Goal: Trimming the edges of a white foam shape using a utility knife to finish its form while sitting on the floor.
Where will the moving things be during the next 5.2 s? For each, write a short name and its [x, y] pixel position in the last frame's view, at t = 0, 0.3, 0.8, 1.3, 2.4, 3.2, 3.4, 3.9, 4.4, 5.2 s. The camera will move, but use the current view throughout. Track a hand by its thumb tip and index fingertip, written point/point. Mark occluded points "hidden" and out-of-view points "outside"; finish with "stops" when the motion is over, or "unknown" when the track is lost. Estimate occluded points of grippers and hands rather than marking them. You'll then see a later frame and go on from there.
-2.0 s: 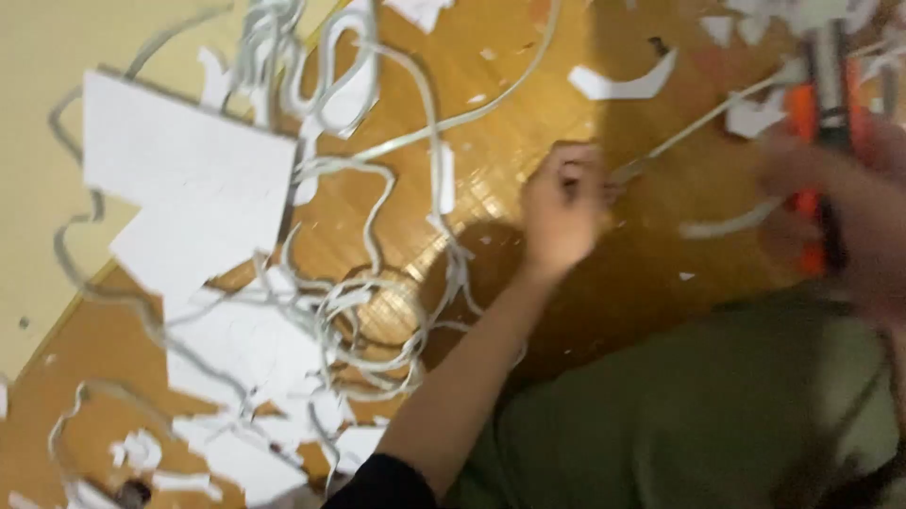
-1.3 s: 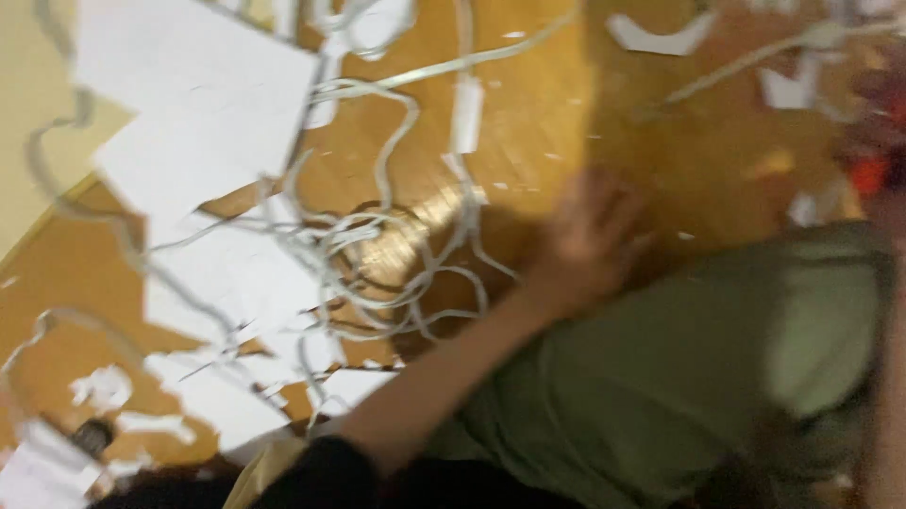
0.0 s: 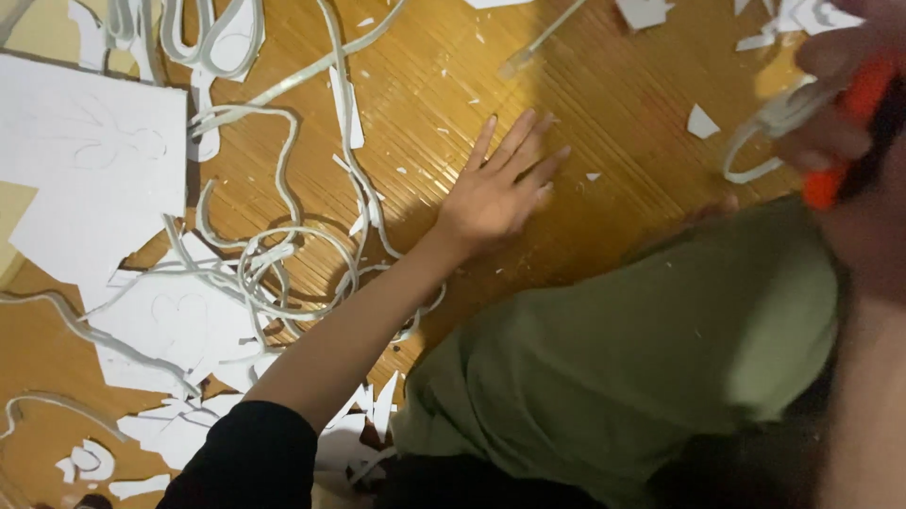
orange and black utility knife: [856, 120] outside outside outside outside outside outside outside hidden outside
long thin white foam strip: [764, 130] outside outside outside outside outside outside hidden hidden outside
left hand: [552, 190]/[566, 142] [530, 266]/[566, 189] outside outside outside outside outside unknown
right hand: outside/[859, 17] outside outside outside outside outside outside outside outside outside

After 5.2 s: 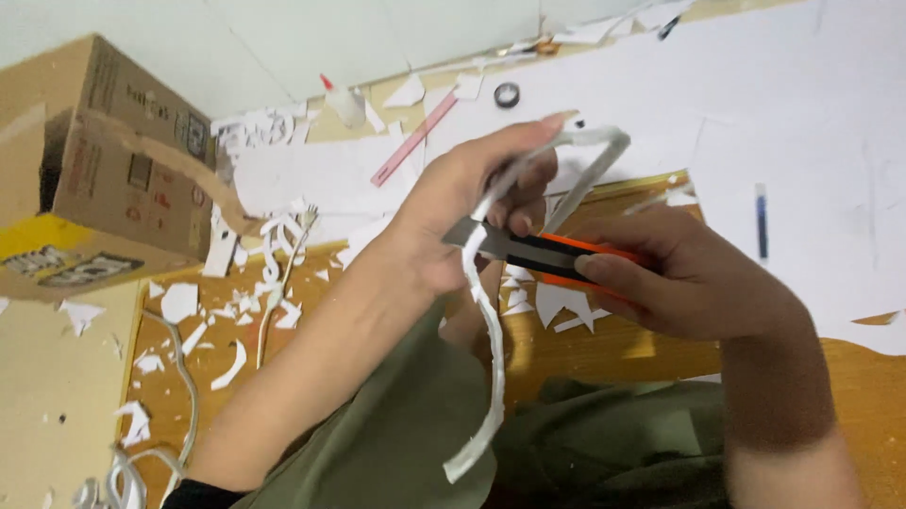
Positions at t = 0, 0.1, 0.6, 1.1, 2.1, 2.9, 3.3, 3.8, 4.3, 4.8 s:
orange and black utility knife: [545, 256] [546, 258] [537, 232] [541, 216] [555, 237] [551, 241] [559, 253] [542, 294] [601, 158] [598, 178]
long thin white foam strip: [580, 137] [575, 151] [525, 122] [529, 103] [513, 125] [542, 173] [552, 189] [530, 147] [538, 175] [549, 138]
left hand: [541, 130]/[536, 166] [547, 142]/[528, 179] [481, 95]/[528, 146] [471, 112]/[523, 151] [476, 128]/[535, 171] [515, 154]/[547, 175] [544, 171]/[541, 202] [514, 133]/[528, 174] [516, 166]/[493, 217] [403, 127]/[505, 110]
right hand: [593, 272]/[576, 291] [594, 268]/[567, 282] [575, 238]/[531, 249] [560, 245]/[532, 246] [577, 285]/[549, 267] [565, 268]/[563, 272] [581, 280]/[553, 246] [570, 316]/[561, 331] [578, 196]/[601, 141] [586, 186]/[574, 229]

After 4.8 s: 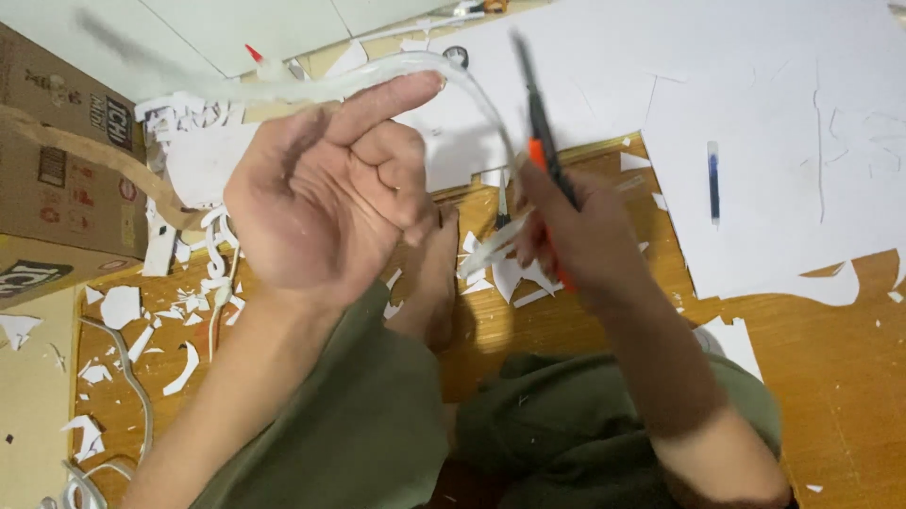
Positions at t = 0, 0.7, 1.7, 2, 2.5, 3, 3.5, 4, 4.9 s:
orange and black utility knife: [544, 156] [494, 265] [572, 163] [585, 153] [605, 143] [567, 152] [553, 161] [524, 186] [511, 223]
long thin white foam strip: [488, 113] [468, 176] [467, 321] [487, 335] [480, 334] [475, 344] [473, 347] stops
left hand: [305, 109]/[427, 84] [70, 220]/[286, 62] [450, 94]/[476, 141] [461, 96]/[465, 187] [450, 112]/[507, 126] [452, 118]/[506, 121] [452, 118]/[494, 129] [454, 125]/[503, 118] [446, 105]/[489, 129]
right hand: [531, 165]/[523, 212] [496, 209]/[472, 264] [592, 188]/[570, 211] [599, 190]/[576, 183] [610, 179]/[584, 177] [579, 187]/[565, 200] [563, 197]/[547, 204] [543, 220]/[534, 241] [527, 258]/[521, 251]

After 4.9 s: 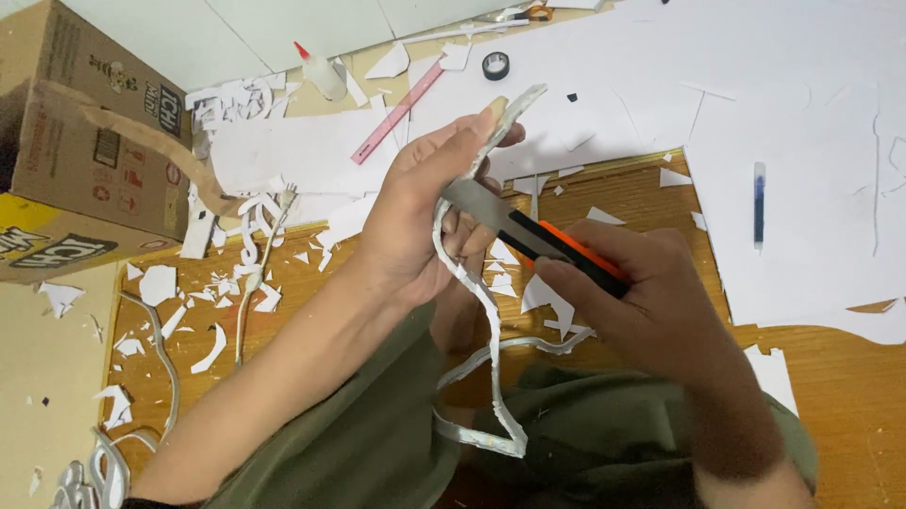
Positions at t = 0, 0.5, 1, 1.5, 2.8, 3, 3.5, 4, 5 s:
orange and black utility knife: [535, 238] [544, 257] [532, 278] [540, 261] [537, 211] [573, 189] [588, 180] [609, 176] [602, 180]
long thin white foam strip: [494, 361] [480, 363] [486, 355] [475, 365] [512, 324] [532, 309] [535, 313] [538, 308] [537, 305]
left hand: [478, 124]/[518, 147] [481, 120]/[522, 145] [490, 127]/[522, 151] [499, 132]/[530, 156] [459, 96]/[492, 113] [457, 116]/[514, 159] [493, 143]/[521, 183] [447, 109]/[468, 67] [487, 138]/[452, 171]
right hand: [550, 273]/[544, 265] [560, 287]/[558, 281] [548, 306]/[547, 283] [552, 287]/[548, 263] [517, 273]/[521, 261] [536, 250]/[540, 244] [548, 247]/[539, 237] [557, 243]/[557, 227] [576, 213]/[547, 238]

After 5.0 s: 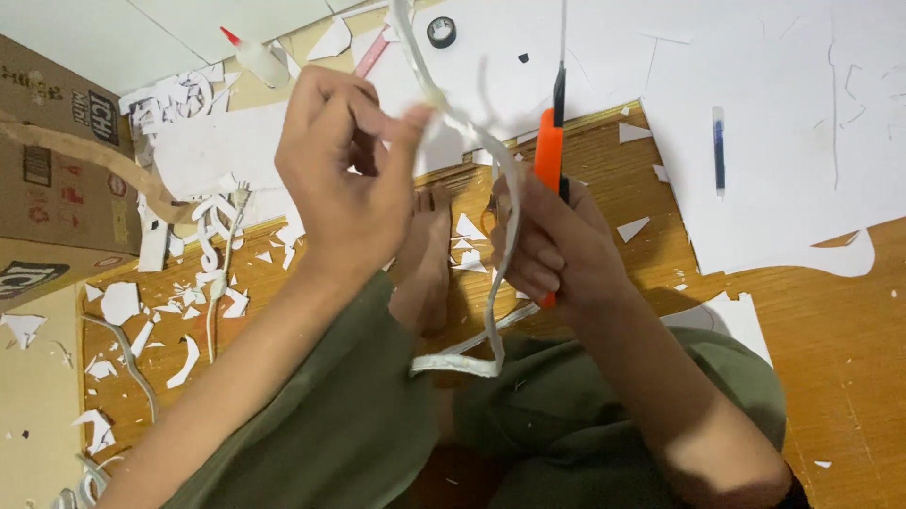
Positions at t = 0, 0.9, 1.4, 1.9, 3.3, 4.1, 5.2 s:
orange and black utility knife: [553, 141] [480, 200] [480, 199] [486, 200] [454, 263] [486, 190] [444, 281]
long thin white foam strip: [500, 283] [420, 298] [359, 312] [362, 299] [374, 286] [366, 279] [378, 257]
left hand: [424, 109]/[390, 151] [358, 78]/[410, 123] [401, 100]/[441, 146] [419, 94]/[430, 151] [422, 99]/[424, 126] [400, 89]/[411, 121] [413, 91]/[418, 120]
right hand: [529, 181]/[503, 211] [504, 212]/[466, 247] [502, 227]/[504, 233] [504, 227]/[518, 236] [474, 280]/[501, 284] [495, 213]/[508, 219] [466, 301]/[477, 296]

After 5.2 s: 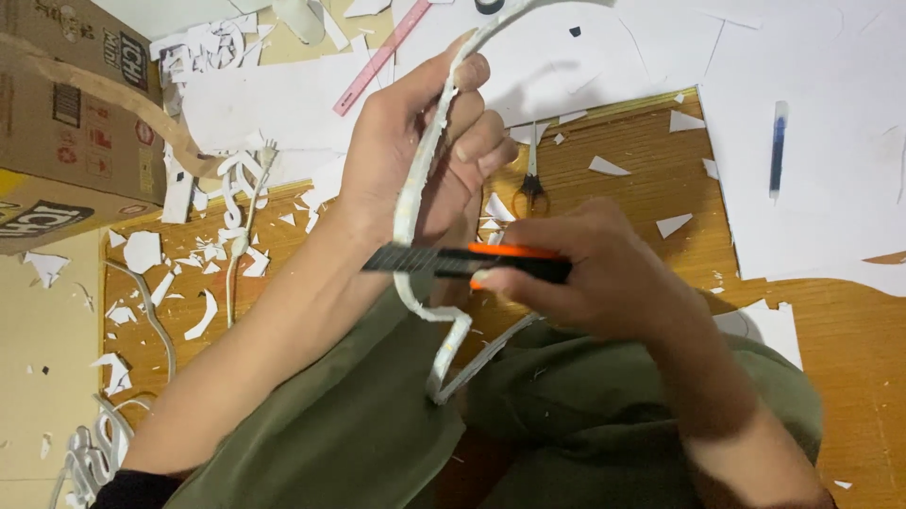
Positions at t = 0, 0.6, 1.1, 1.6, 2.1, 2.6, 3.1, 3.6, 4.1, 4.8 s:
orange and black utility knife: [470, 263] [484, 229] [564, 127] [509, 151] [507, 196] [459, 226] [510, 205] [496, 182] [532, 187] [516, 195]
long thin white foam strip: [403, 233] [454, 242] [506, 167] [487, 160] [487, 179] [451, 170] [448, 124] [450, 166] [424, 162] [418, 179]
left hand: [455, 48]/[459, 83] [388, 23]/[449, 48] [498, 71]/[517, 109] [395, 9]/[453, 49] [383, 40]/[438, 70] [369, 35]/[417, 74] [445, 42]/[477, 90] [428, 37]/[458, 118] [458, 54]/[444, 140] [462, 67]/[447, 141]
right hand: [492, 286]/[503, 280] [478, 298]/[487, 289] [522, 202]/[510, 163] [475, 235]/[487, 215] [454, 277]/[475, 272] [486, 255]/[489, 231] [524, 234]/[535, 214] [491, 243]/[502, 228] [545, 221]/[553, 225] [527, 229]/[550, 246]

